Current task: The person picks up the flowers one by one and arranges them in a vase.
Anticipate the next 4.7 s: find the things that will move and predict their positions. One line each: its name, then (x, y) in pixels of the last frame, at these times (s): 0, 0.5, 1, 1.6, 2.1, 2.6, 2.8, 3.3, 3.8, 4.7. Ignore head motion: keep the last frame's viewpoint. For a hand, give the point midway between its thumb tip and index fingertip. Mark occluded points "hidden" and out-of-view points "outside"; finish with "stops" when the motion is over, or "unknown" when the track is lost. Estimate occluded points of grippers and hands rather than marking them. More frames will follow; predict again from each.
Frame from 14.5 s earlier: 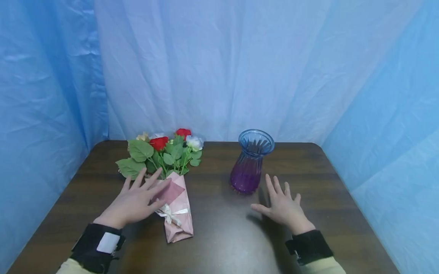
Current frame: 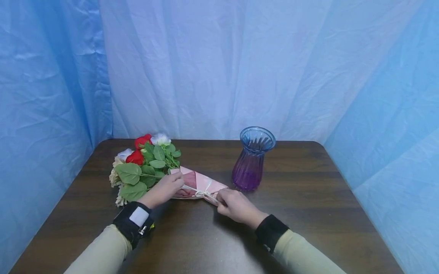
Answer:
left hand: (181, 183) (177, 184) (175, 184) (171, 183) (170, 182) (166, 181) (164, 181) (158, 180) (157, 179) (160, 177)
right hand: (219, 204) (220, 206) (222, 205) (225, 205) (229, 204) (234, 204) (235, 204) (240, 202) (244, 198) (243, 195)

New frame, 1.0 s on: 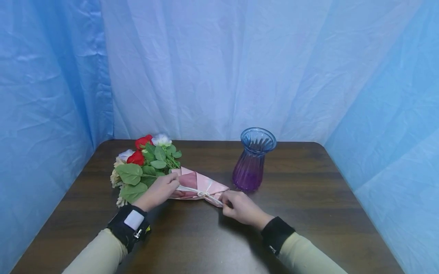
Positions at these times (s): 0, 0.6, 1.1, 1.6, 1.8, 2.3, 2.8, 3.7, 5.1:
left hand: (175, 184) (172, 184) (171, 183) (167, 182) (165, 182) (159, 181) (158, 180) (160, 178) (199, 196)
right hand: (222, 206) (226, 205) (230, 205) (234, 205) (235, 205) (240, 203) (244, 199) (243, 195) (210, 187)

